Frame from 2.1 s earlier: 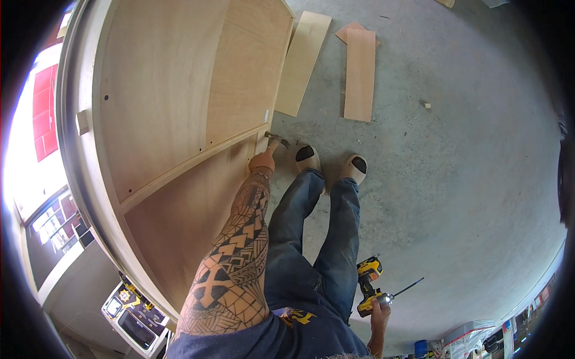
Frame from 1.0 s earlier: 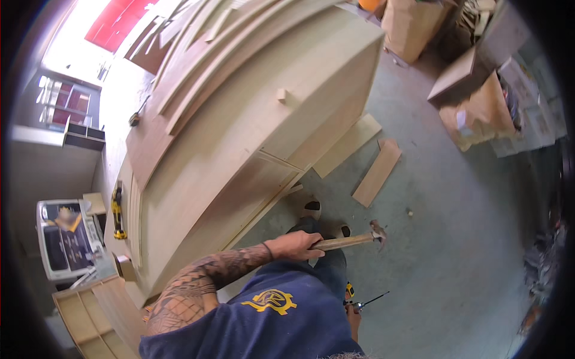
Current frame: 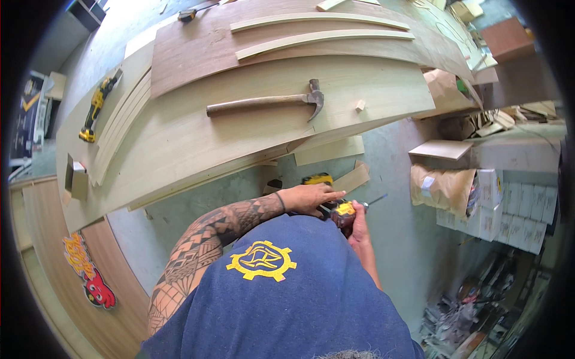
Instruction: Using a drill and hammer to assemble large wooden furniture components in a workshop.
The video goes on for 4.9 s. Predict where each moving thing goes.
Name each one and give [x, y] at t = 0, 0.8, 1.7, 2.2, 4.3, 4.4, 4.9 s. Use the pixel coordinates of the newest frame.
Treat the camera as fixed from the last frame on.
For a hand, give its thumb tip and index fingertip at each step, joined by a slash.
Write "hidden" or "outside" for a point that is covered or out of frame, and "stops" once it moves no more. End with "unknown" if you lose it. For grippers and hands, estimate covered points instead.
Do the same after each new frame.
yellow and black cordless impact driver: [336, 206] [292, 236] [306, 282] [314, 255] [225, 218] stops
handful of black screws: hidden [338, 183] [314, 214] [298, 192] hidden hidden hidden
left hand: [322, 214]/[345, 193] [308, 238]/[298, 228] [317, 278]/[308, 274] [319, 250]/[314, 245] [217, 216]/[222, 213] stops
right hand: [355, 201]/[344, 204] [340, 177]/[338, 174] [309, 207]/[306, 207] [292, 187]/[289, 187] [146, 157]/[141, 121] [144, 160]/[140, 127] [146, 165]/[140, 132]

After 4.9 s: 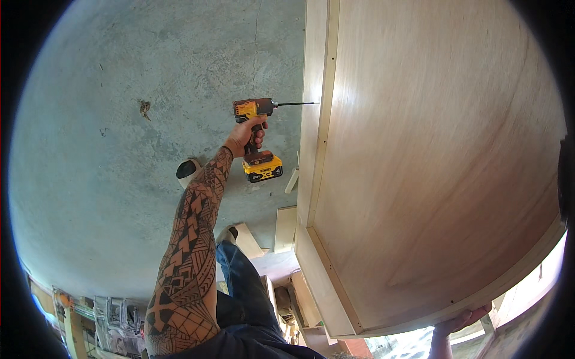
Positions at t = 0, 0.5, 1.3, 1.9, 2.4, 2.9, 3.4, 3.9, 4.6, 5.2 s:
yellow and black cordless impact driver: [255, 135] [258, 136] [267, 139] [214, 278] [207, 314] [217, 304] [254, 246] [264, 234] stops
handful of black screws: hidden hidden hidden hidden [276, 288] [270, 278] [285, 222] [294, 213] [293, 216] [290, 246]
left hand: [264, 119]/[264, 128] [268, 119]/[267, 129] [273, 121]/[277, 130] [215, 267]/[225, 265] [214, 311]/[217, 305] [223, 301]/[226, 298] [258, 240]/[261, 242] [267, 228]/[270, 228] stops
right hand: [468, 312]/[482, 293] [463, 326]/[480, 309] [474, 298]/[481, 291] [470, 281]/[482, 280] [280, 285]/[278, 284] [279, 273]/[277, 273] [291, 215]/[289, 214] [299, 207]/[298, 207] [298, 209]/[296, 208] [294, 242]/[293, 240]

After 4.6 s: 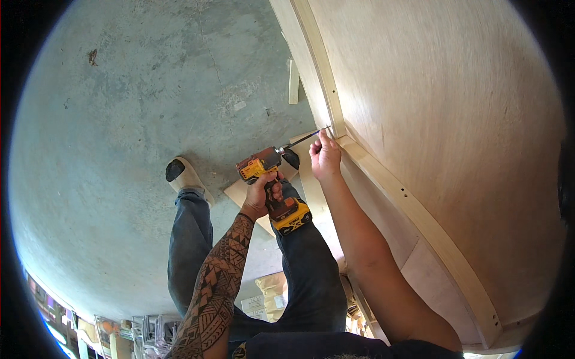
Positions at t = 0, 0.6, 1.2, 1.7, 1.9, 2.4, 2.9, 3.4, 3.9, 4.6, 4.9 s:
yellow and black cordless impact driver: [271, 187] [271, 182] [271, 174] [275, 166] [269, 176] [121, 289] [87, 289] [77, 189] [209, 92] [222, 97] [223, 98]
handful of black screws: [317, 146] [318, 195] [307, 191] [298, 191] [301, 199] [202, 244] [86, 202] [182, 44] [275, 52] [280, 56] [283, 78]
left hand: [274, 173]/[279, 177] [275, 170]/[280, 176] [279, 166]/[285, 173] [283, 161]/[291, 167] [274, 163]/[285, 170] [113, 279]/[130, 279] [79, 279]/[90, 276] [77, 162]/[91, 163] [210, 76]/[223, 81] [225, 82]/[235, 88] [227, 85]/[233, 92]
right hand: [322, 130]/[318, 132] [325, 184]/[321, 180] [306, 192]/[310, 178] [295, 191]/[301, 178] [299, 201]/[307, 188] [212, 239]/[205, 218] [80, 190]/[80, 171] [199, 19]/[196, 21] [279, 37]/[277, 39] [286, 41]/[283, 44] [288, 68]/[284, 66]

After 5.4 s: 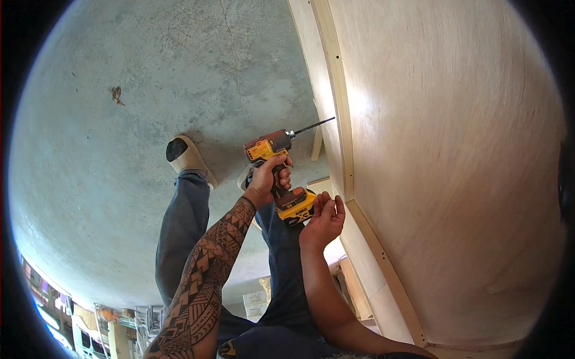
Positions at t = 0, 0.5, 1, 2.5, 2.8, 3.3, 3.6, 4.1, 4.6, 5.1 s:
yellow and black cordless impact driver: [277, 171] [225, 195] [221, 208] [283, 211] [286, 212] [290, 211] [291, 212] [297, 205] [303, 187] [292, 203]
handful of black screws: [325, 206] [327, 215] hidden [330, 179] [331, 180] [335, 178] [332, 194] [323, 233] [301, 220] [318, 209]
left hand: [283, 156]/[287, 164] [226, 177]/[241, 181] [225, 195]/[232, 197] [289, 200]/[293, 204] [290, 200]/[297, 205] [294, 199]/[301, 204] [296, 200]/[300, 205] [303, 197]/[305, 203] [302, 193]/[311, 192] [297, 193]/[306, 199]
right hand: [333, 202]/[335, 196] [336, 208]/[334, 203] [322, 194]/[312, 199] [334, 172]/[331, 172] [335, 171]/[332, 170] [340, 171]/[336, 169] [334, 175]/[328, 173] [324, 233]/[322, 222] [299, 220]/[304, 212] [322, 205]/[326, 200]

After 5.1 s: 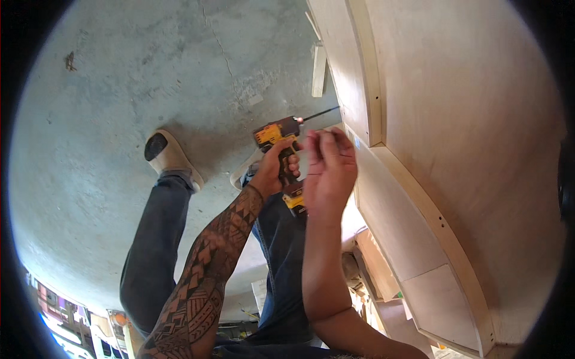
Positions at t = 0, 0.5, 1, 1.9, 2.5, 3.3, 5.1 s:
yellow and black cordless impact driver: [283, 154] [219, 179] [212, 177] [234, 86] [239, 80] [248, 77] hidden
handful of black screws: [323, 144] [334, 120] [329, 116] [315, 121] [320, 122] [327, 127] hidden
left hand: [288, 140]/[300, 147] [222, 171]/[239, 170] [222, 170]/[232, 165] [239, 62]/[251, 69] [241, 57]/[250, 66] [249, 51]/[265, 58] unknown
right hand: [329, 136]/[333, 129] [346, 118]/[342, 113] [330, 111]/[333, 108] [323, 107]/[323, 104] [325, 107]/[327, 102] [334, 111]/[340, 105] unknown

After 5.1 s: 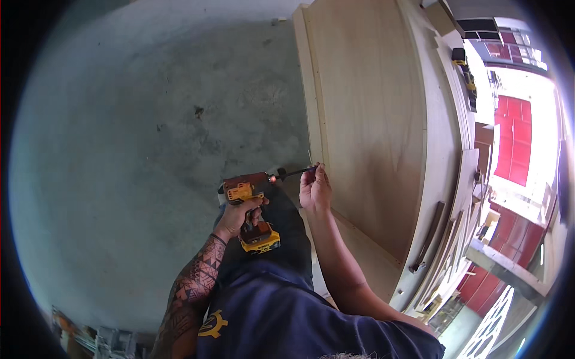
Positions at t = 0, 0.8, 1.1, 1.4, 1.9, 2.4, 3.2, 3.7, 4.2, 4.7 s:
yellow and black cordless impact driver: [249, 208] [264, 152] [271, 128] [277, 124] [277, 124] [280, 123] [274, 125] [172, 110] [130, 148] [149, 182]
left hand: [260, 201]/[265, 203] [264, 138]/[273, 145] [272, 116]/[276, 122] [280, 114]/[282, 120] [280, 113]/[283, 119] [283, 113]/[284, 119] [275, 114]/[279, 120] [177, 90]/[178, 100] [142, 155]/[140, 161] [162, 204]/[160, 208]
right hand: [325, 167]/[319, 164] [380, 110]/[391, 97] [434, 112]/[455, 96] [458, 114]/[481, 110] [442, 102]/[477, 96] [441, 108]/[478, 96] [430, 116]/[457, 101] [416, 107]/[431, 83] [463, 23]/[463, 27] [441, 36]/[441, 40]

